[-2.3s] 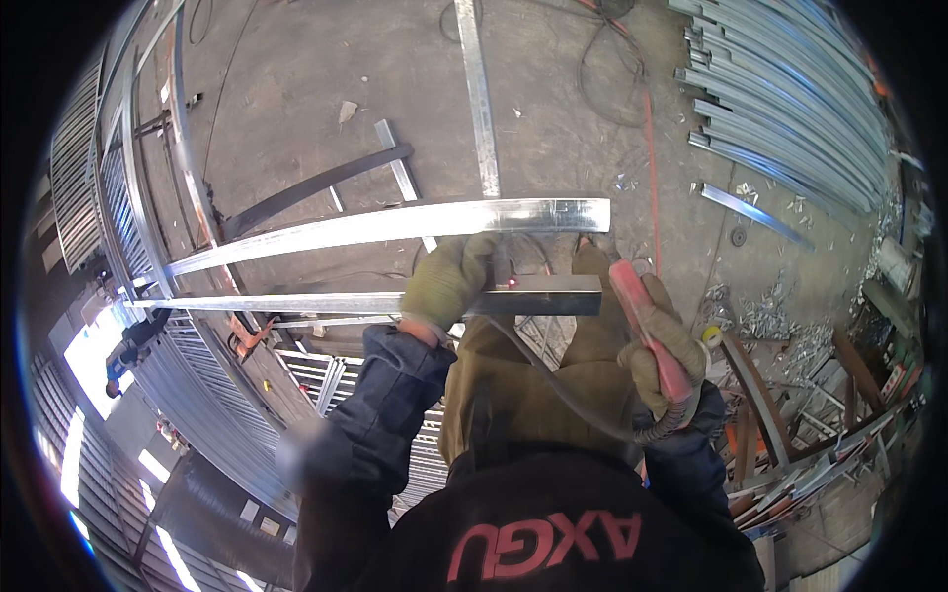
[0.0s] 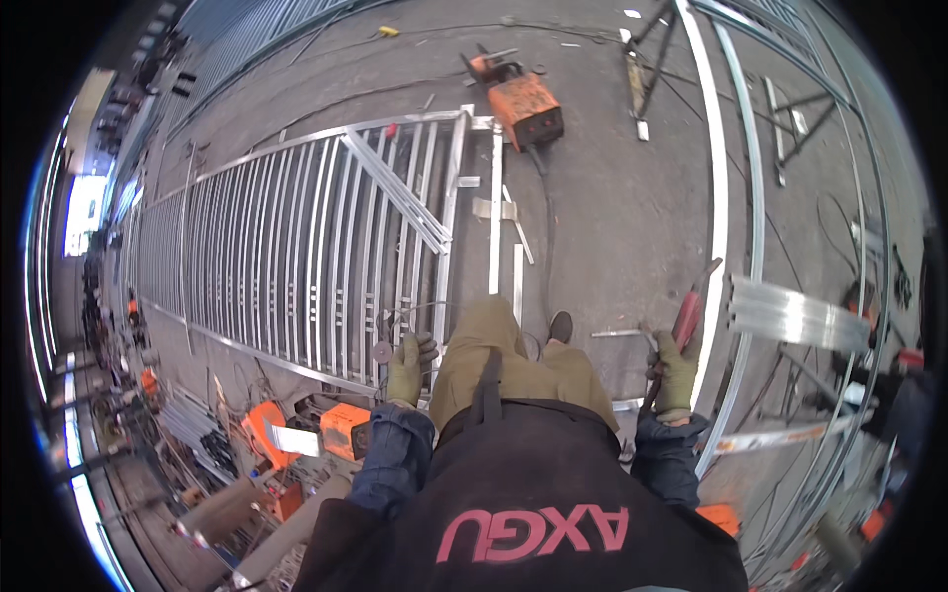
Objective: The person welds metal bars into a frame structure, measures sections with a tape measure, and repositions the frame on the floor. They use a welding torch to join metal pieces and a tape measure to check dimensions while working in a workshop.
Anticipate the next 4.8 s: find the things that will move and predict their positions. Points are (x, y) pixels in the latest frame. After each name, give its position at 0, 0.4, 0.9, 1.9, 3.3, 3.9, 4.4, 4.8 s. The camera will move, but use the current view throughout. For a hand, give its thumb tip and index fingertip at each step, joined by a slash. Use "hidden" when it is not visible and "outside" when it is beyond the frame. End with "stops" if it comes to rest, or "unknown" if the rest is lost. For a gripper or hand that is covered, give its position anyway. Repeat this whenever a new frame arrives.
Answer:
red-handled welding torch: (686, 318) (632, 326) (620, 317) (599, 301) (681, 31) outside outside outside
red tape measure: (391, 130) (391, 130) (391, 130) (363, 157) (652, 3) outside outside outside
left hand: (411, 344)/(428, 346) (393, 280)/(400, 295) (399, 145)/(382, 148) (361, 150)/(370, 155) (664, 30)/(664, 41) outside outside outside
right hand: (667, 334)/(693, 317) (613, 331)/(621, 336) (574, 322)/(579, 333) (573, 280)/(573, 288) (654, 23)/(658, 29) outside outside outside

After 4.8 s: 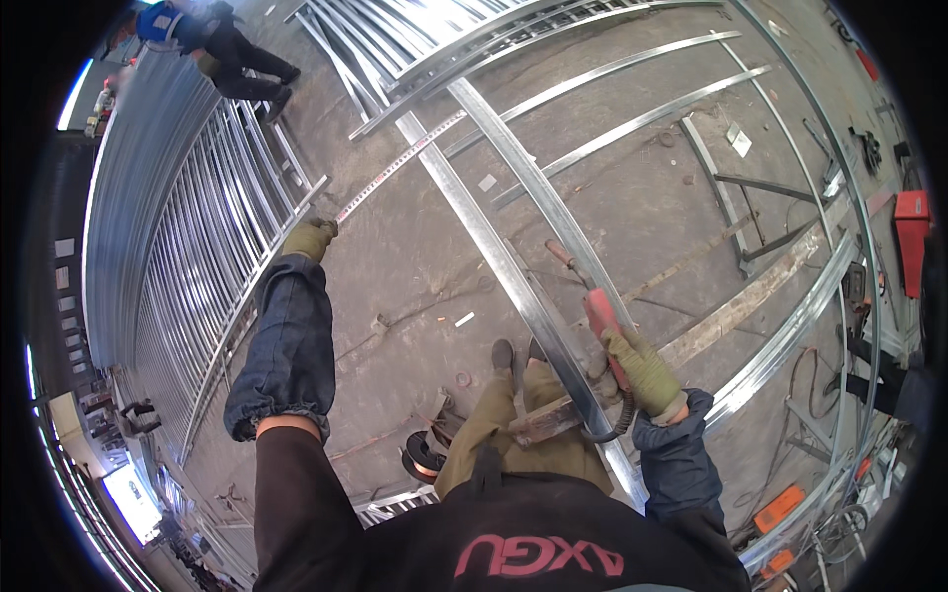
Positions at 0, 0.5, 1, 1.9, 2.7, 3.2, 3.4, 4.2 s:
red-handled welding torch: (600, 314) (588, 293) (583, 291) (601, 326) (596, 313) (593, 303) stops
red tape measure: (329, 228) (330, 223) (326, 220) (382, 150) (382, 146) (377, 134) (378, 128) (535, 81)
long galvanized steel bar: (570, 234) (570, 234) (570, 234) (570, 234) (519, 144) (584, 259) (584, 259) (609, 312)
left hand: (335, 224)/(328, 235) (330, 224)/(331, 229) (331, 218)/(326, 223) (394, 122)/(407, 132) (403, 132)/(416, 145) (402, 129)/(411, 144) (396, 127)/(410, 130) (562, 93)/(558, 107)
right hand: (609, 334)/(596, 337) (584, 314)/(580, 316) (577, 318)/(577, 315) (597, 321)/(598, 336) (470, 115)/(487, 83) (446, 131)/(457, 105) (416, 178)/(435, 170) (448, 125)/(462, 126)

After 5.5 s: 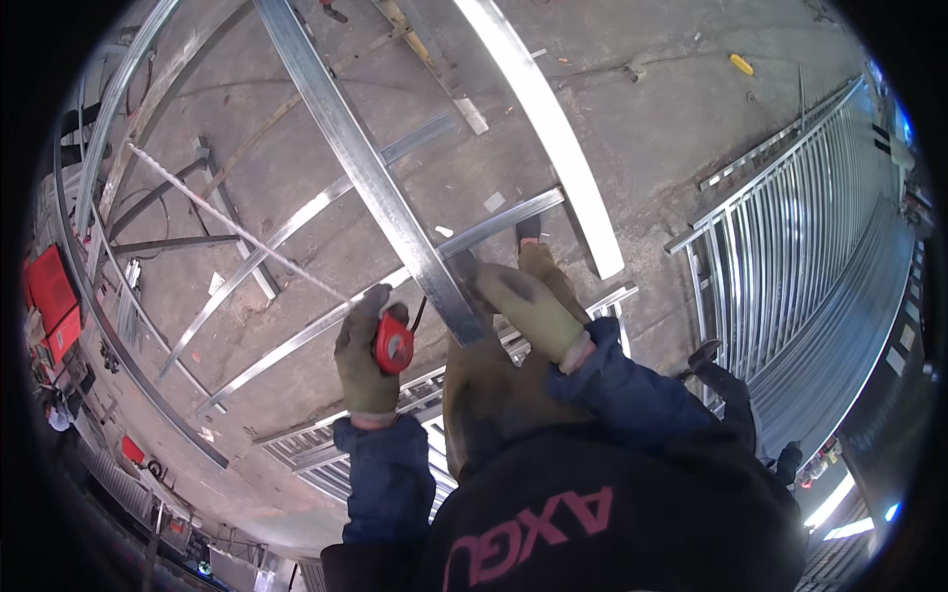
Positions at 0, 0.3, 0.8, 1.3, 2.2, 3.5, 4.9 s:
red tape measure: (393, 340) (337, 398) (343, 346) (349, 354) (353, 356) (351, 356) (339, 363)
long galvanized steel bar: (344, 136) (334, 123) (334, 123) (363, 167) (415, 183) (302, 86) (302, 86)
left hand: (373, 308)/(385, 293) (342, 396)/(344, 389) (341, 339)/(339, 338) (351, 347)/(346, 352) (355, 354)/(346, 354) (355, 353)/(343, 356) (345, 361)/(336, 366)
right hand: (485, 287)/(475, 270) (508, 314)/(495, 285) (548, 232)/(527, 261) (446, 325)/(443, 312) (478, 317)/(475, 300) (436, 370)/(447, 361) (517, 408)/(528, 396)

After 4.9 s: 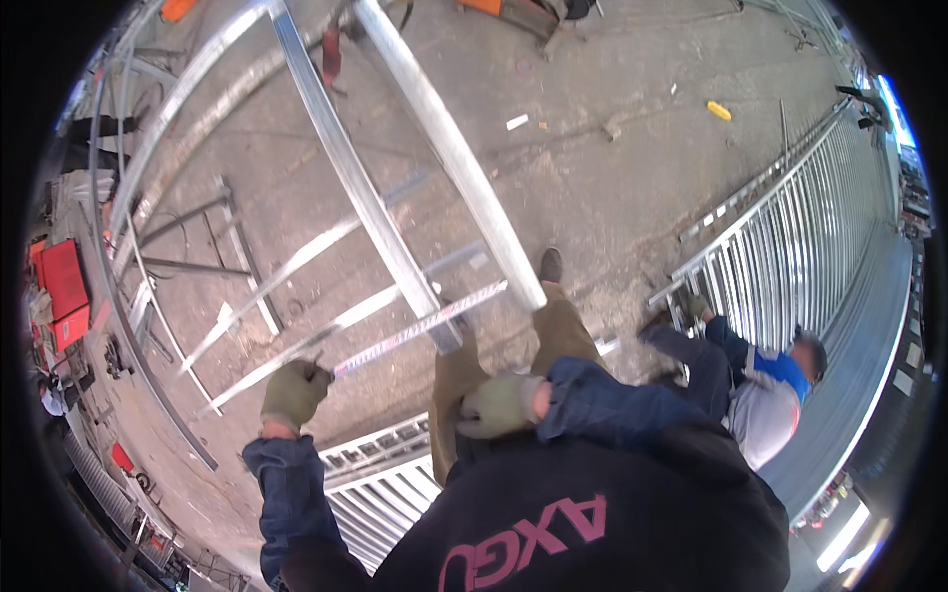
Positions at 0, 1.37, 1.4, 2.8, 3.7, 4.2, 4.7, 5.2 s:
red-handled welding torch: (330, 53) (346, 92) (346, 95) hidden hidden hidden hidden hidden
red tape measure: (321, 376) (509, 120) (505, 123) outside hidden hidden hidden hidden
left hand: (326, 374)/(319, 379) (508, 104)/(485, 107) (499, 104)/(479, 110) outside unknown
right hand: (463, 429)/(478, 423) (352, 78)/(354, 77) (353, 82)/(355, 81) unknown

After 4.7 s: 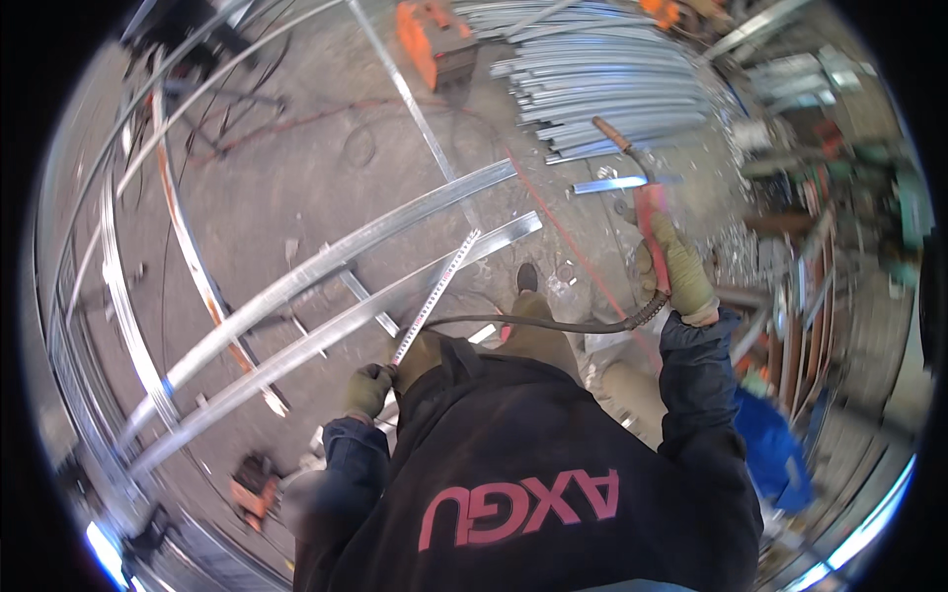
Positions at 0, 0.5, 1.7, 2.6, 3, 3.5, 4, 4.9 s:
red-handled welding torch: (650, 219) (597, 181) (556, 184) (559, 186) (553, 169) (559, 179) (556, 170) (564, 184)
red tape measure: (387, 371) (494, 369) (564, 337) (559, 336) (557, 338) (556, 336) (556, 334) hidden
left hand: (390, 364)/(388, 377) (496, 359)/(495, 372) (564, 327)/(569, 337) (559, 330)/(564, 340) (559, 331)/(563, 341) (555, 329)/(560, 339) (556, 326)/(562, 338) (555, 319)/(557, 335)
right hand: (659, 217)/(632, 223) (598, 176)/(593, 197) (564, 183)/(568, 189) (568, 181)/(582, 188) (562, 170)/(573, 181) (564, 173)/(579, 183) (564, 169)/(579, 182) (567, 181)/(578, 195)

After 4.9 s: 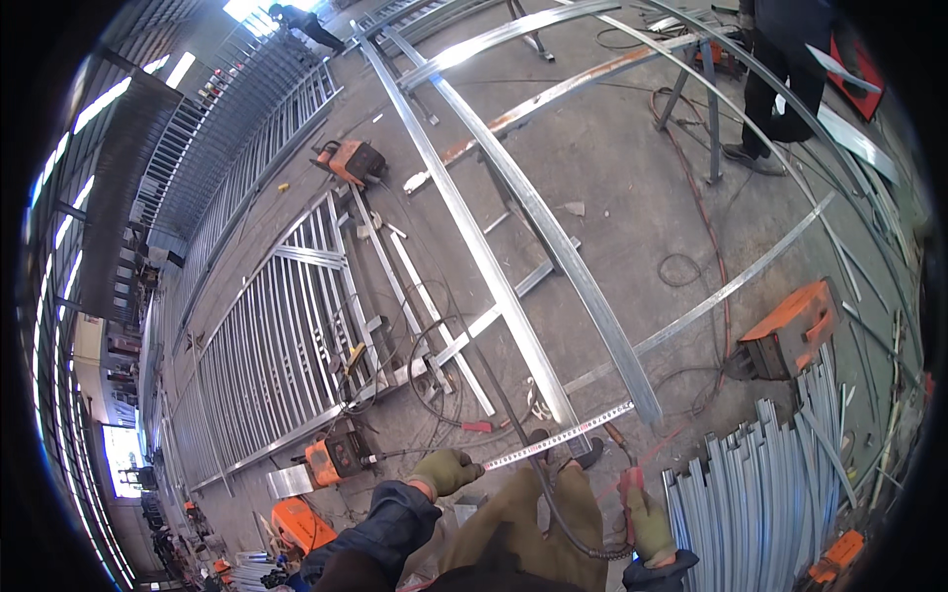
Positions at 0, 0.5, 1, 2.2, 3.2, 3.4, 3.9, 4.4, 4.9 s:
red-handled welding torch: (631, 485) (637, 476) (632, 477) (638, 481) (650, 474) (644, 477) (702, 482) (686, 459) (673, 462)
right hand: (633, 488)/(618, 502) (635, 485)/(621, 489) (630, 486)/(619, 500) (639, 487)/(620, 495) (649, 484)/(634, 495) (641, 487)/(628, 504) (707, 483)/(675, 489) (686, 462)/(661, 477) (674, 464)/(653, 486)

